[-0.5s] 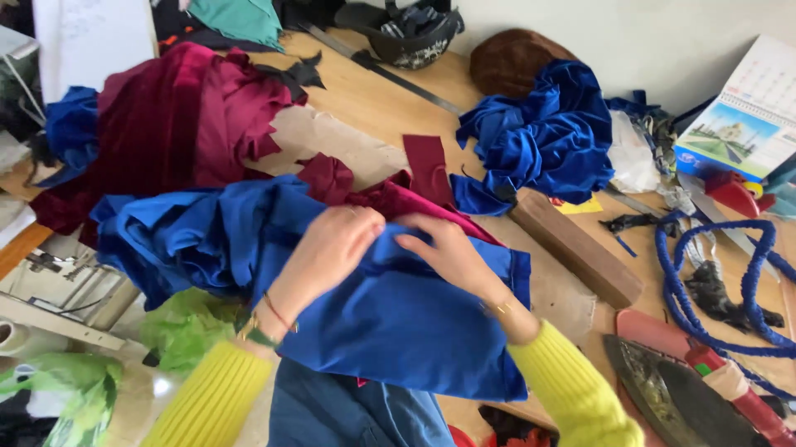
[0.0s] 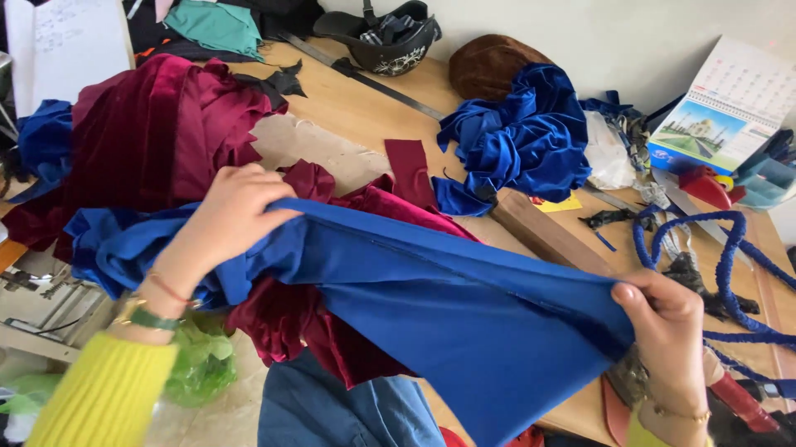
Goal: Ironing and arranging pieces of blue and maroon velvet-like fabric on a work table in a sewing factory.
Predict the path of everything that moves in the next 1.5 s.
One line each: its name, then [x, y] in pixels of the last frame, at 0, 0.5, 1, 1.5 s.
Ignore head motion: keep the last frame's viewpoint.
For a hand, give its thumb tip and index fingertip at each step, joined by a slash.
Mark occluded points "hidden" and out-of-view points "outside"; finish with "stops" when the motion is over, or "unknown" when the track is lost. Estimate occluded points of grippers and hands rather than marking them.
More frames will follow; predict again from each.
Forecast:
long blue velvet garment: [386, 279] [360, 298] [355, 284] [363, 289]
left hand: [303, 216]/[297, 209] [291, 225]/[290, 232] [321, 211]/[302, 208] [382, 244]/[385, 221]
right hand: [614, 283]/[608, 294] [557, 296]/[557, 296] [534, 268]/[539, 279] [487, 292]/[485, 256]

